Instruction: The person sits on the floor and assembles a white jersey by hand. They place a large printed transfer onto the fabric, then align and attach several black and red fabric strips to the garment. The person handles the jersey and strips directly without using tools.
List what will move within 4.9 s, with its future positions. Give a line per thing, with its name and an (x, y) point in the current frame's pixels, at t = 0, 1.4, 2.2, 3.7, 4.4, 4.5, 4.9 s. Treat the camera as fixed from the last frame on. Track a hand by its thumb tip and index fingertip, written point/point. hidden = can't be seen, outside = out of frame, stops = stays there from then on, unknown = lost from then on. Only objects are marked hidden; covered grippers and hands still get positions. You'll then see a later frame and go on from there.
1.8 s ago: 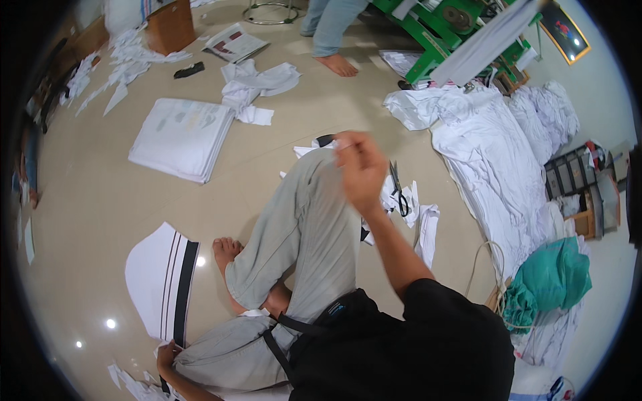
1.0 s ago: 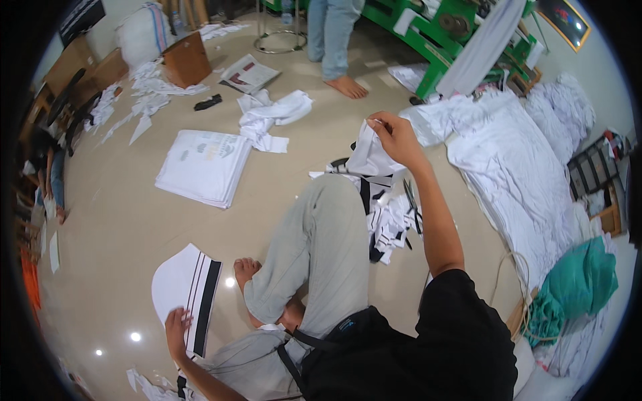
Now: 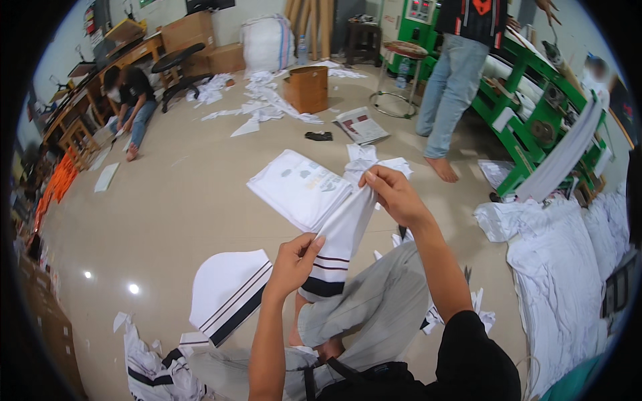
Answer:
white sleeve panel with black band and red stripes: (339, 239) (282, 281) (271, 303) (207, 271) (229, 284) (230, 284) (230, 290)
left hand: (322, 243)/(320, 246) (228, 296)/(238, 284) (229, 325)/(230, 311) (166, 292)/(163, 293) (214, 329)/(203, 324) (215, 330)/(204, 325) (216, 337)/(209, 333)
right hand: (368, 177)/(362, 189) (336, 259)/(320, 248) (330, 266)/(327, 268) (237, 241)/(240, 241) (275, 270)/(279, 270) (276, 271)/(280, 270) (282, 275)/(286, 274)

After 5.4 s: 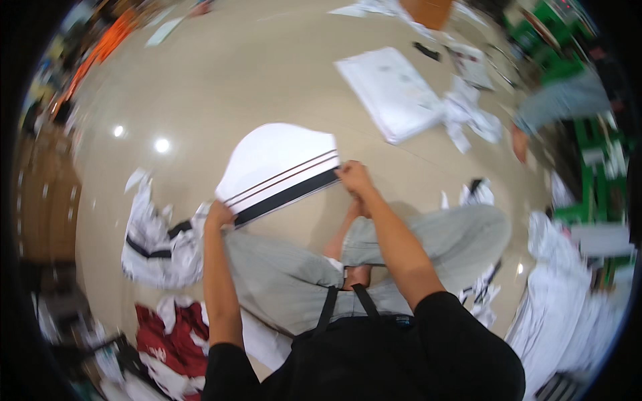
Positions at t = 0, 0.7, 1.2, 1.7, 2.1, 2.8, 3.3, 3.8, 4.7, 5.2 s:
white sleeve panel with black band and red stripes: (278, 168) (258, 170) stops
white sleeve panel with black band and red stripes: hidden (482, 210) (488, 207) (516, 170) (413, 195) (402, 203) (380, 207) (376, 221) (324, 205) (289, 197)
left hand: (229, 223)/(219, 222) (221, 212)/(214, 215) (223, 191)/(214, 191) (453, 148)/(444, 121) (338, 146)/(338, 140) (368, 184)/(357, 166) (346, 165)/(343, 148) (319, 184)/(323, 164) (254, 237)/(248, 221) (232, 228)/(231, 227)
right hand: (328, 174)/(335, 176) (503, 226)/(505, 224) (506, 192)/(505, 193) (540, 167)/(527, 158) (474, 173)/(466, 173) (422, 210)/(413, 192) (407, 183)/(403, 171) (412, 213)/(409, 189) (407, 158)/(391, 134) (349, 113)/(341, 114)

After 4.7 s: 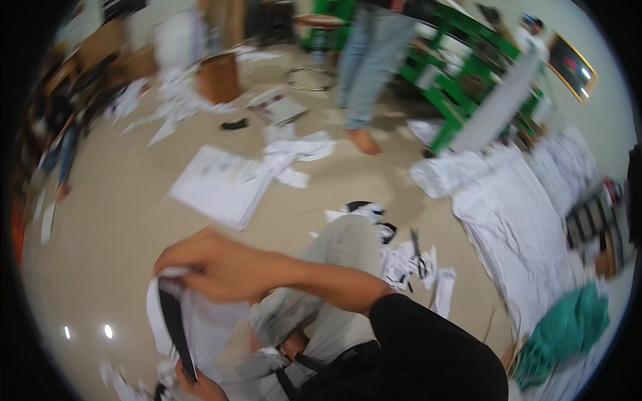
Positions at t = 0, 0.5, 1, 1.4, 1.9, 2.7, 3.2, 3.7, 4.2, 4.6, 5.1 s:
white sleeve panel with black band and red stripes: (201, 321) (164, 338) (124, 302) (148, 310) (165, 309) (175, 311) (183, 301) stops
white sleeve panel with black band and red stripes: (391, 237) (391, 237) (391, 237) (391, 237) (391, 237) (391, 237) (391, 237) (384, 244) (411, 203) (314, 186) (238, 277)
left hand: (193, 364)/(182, 355) (179, 365)/(178, 365) (119, 339)/(123, 339) (162, 346)/(164, 347) (180, 348)/(185, 356) (190, 354)/(194, 364) (185, 358)/(190, 372) (179, 361)/(180, 372) (194, 316)/(190, 333) (266, 242)/(237, 198) (215, 245)/(215, 242)
right hand: (187, 277)/(163, 272) (181, 242)/(178, 245) (168, 233)/(161, 232) (200, 257)/(198, 261) (221, 276)/(221, 274) (228, 279)/(227, 276) (245, 253)/(243, 242) (394, 238)/(404, 234) (406, 172)/(401, 168) (281, 206)/(275, 188) (238, 243)/(232, 236)

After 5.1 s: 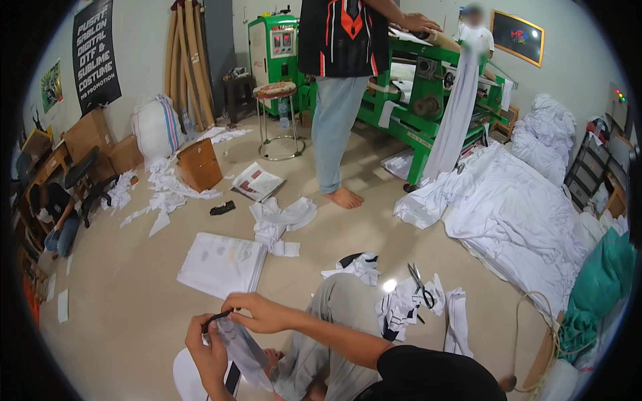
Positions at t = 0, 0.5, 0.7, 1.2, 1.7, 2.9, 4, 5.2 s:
white sleeve panel with black band and red stripes: (241, 346) (229, 346) (236, 353) (210, 353) (199, 379) (185, 362) (221, 375) (202, 388)
left hand: (213, 323)/(213, 321) (213, 331)/(210, 330) (208, 338)/(202, 319) (171, 356)/(155, 335) (118, 393)/(117, 393) outside outside outside
right hand: (232, 318)/(227, 314) (223, 324)/(225, 327) (234, 342)/(235, 338) (236, 345)/(233, 343) (259, 330)/(241, 327) (200, 322)/(202, 329) (245, 349)/(243, 346) (365, 256)/(364, 252)

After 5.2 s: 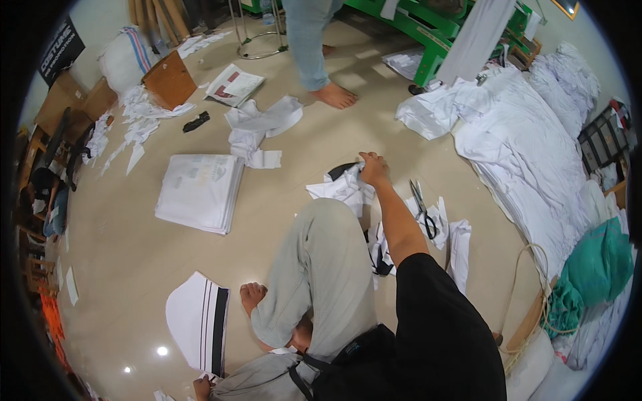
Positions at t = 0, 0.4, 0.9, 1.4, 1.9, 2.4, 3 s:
white sleeve panel with black band and red stripes: (343, 185) (337, 176) (185, 246) (167, 349) (182, 367) (154, 321) (193, 325)
left hand: (204, 373)/(208, 379) (179, 335)/(183, 339) (168, 233)/(163, 221) (137, 351)/(126, 342) (156, 389)/(155, 387) (149, 363)/(153, 364) (209, 361)/(211, 361)
right hand: (364, 166)/(363, 160) (336, 141)/(336, 140) (174, 215)/(177, 207) (177, 297)/(168, 297) (170, 293)/(164, 291) (158, 265)/(153, 264) (214, 279)/(219, 280)

